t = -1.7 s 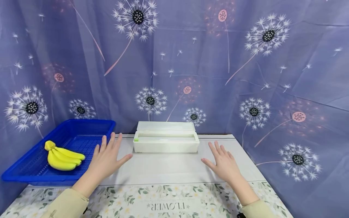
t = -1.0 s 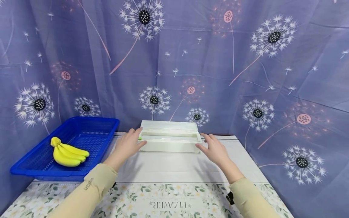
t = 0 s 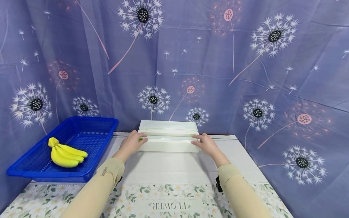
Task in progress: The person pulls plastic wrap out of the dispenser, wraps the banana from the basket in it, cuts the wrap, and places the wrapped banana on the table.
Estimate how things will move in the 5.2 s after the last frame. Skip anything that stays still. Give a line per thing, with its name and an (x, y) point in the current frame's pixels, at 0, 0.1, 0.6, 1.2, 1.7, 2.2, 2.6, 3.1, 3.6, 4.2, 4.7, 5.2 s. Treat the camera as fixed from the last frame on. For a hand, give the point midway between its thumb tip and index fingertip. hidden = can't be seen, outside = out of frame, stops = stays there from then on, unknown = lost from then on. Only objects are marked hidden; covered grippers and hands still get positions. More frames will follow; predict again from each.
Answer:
left hand: (149, 138) (150, 138) (149, 139) (148, 138) (147, 138) (147, 138) (147, 136) (148, 136) (148, 135) (147, 133) stops

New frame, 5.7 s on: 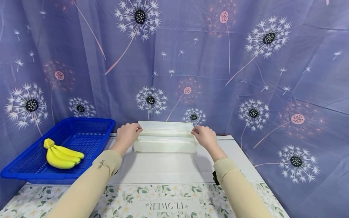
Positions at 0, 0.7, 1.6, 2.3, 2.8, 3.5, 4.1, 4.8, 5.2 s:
clear plastic wrap sheet: (166, 132) (167, 131) (167, 130) (167, 129) (167, 129) (168, 128) stops
left hand: (144, 130) (143, 128) (144, 126) (143, 124) (143, 122) (143, 119) (143, 118) (143, 115) (143, 114)
right hand: (193, 133) (194, 131) (195, 128) (195, 127) (196, 125) (196, 124) (197, 122) (198, 120) (198, 119)

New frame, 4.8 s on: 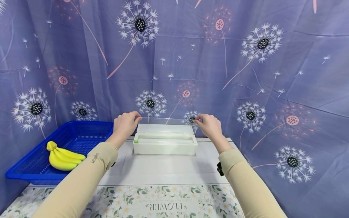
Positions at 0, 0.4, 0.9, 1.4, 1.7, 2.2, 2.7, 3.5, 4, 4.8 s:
left hand: (143, 118) (143, 117) (143, 115) (143, 114) (143, 114) (143, 112) (143, 112) (143, 110) stops
right hand: (196, 121) (196, 120) (197, 120) (197, 118) (197, 117) (198, 116) (198, 115) (198, 114) stops

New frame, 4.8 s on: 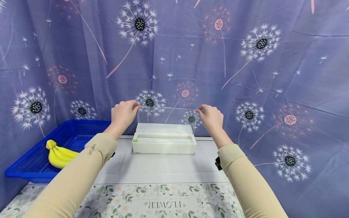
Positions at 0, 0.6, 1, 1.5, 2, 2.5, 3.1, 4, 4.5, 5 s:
left hand: (142, 106) (143, 105) (142, 105) (143, 104) (142, 103) (142, 102) (142, 101) (142, 99) stops
right hand: (198, 110) (198, 110) (198, 109) (199, 108) (199, 107) (200, 107) (200, 105) (200, 103) stops

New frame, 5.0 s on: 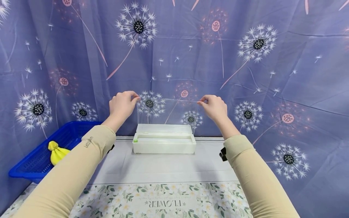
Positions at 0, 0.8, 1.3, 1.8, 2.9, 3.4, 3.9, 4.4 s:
clear plastic wrap sheet: (167, 117) (167, 115) (167, 115) (167, 114) (168, 111) (168, 114) (167, 128) (165, 154)
left hand: (142, 97) (142, 95) (142, 93) (142, 91) (141, 87) (140, 94) (132, 121) (129, 162)
right hand: (199, 102) (201, 101) (201, 99) (202, 97) (203, 93) (206, 101) (211, 128) (209, 168)

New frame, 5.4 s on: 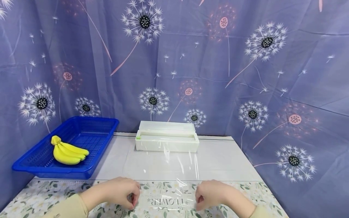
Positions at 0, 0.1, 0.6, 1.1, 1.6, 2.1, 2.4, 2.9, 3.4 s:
left hand: (135, 207) (135, 207) (138, 208) (138, 207) (139, 204) (136, 179) (127, 155) (100, 142) (87, 149)
right hand: (202, 208) (201, 205) (198, 205) (193, 197) stops

